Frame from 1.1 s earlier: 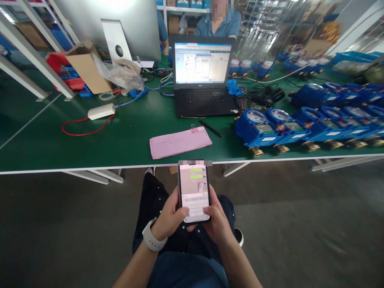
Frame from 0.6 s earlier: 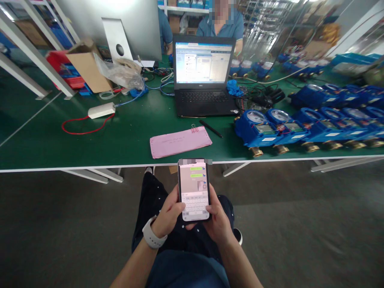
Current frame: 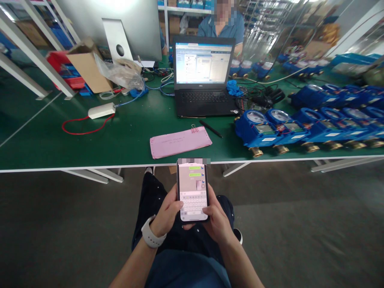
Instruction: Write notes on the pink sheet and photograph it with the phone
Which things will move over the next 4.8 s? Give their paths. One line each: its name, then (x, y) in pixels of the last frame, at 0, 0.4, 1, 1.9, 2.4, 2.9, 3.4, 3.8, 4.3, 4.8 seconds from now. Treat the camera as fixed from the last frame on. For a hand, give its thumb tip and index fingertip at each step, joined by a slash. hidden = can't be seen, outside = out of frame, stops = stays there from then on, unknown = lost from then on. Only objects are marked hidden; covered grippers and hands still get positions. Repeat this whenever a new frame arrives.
left hand: (185, 202)/(191, 182) (186, 206)/(192, 181) (185, 207)/(192, 182) (184, 198)/(191, 183) (191, 208)/(195, 182) (185, 203)/(192, 183) (187, 204)/(191, 183) (185, 201)/(192, 182) (193, 212)/(194, 184) (185, 201)/(191, 183)
right hand: (203, 210)/(198, 181) (203, 207)/(198, 181) (205, 208)/(199, 181) (203, 210)/(199, 182) (199, 204)/(200, 182) (202, 209)/(199, 182) (202, 209)/(200, 182) (195, 206)/(199, 182) (201, 204)/(201, 182) (201, 209)/(199, 182)

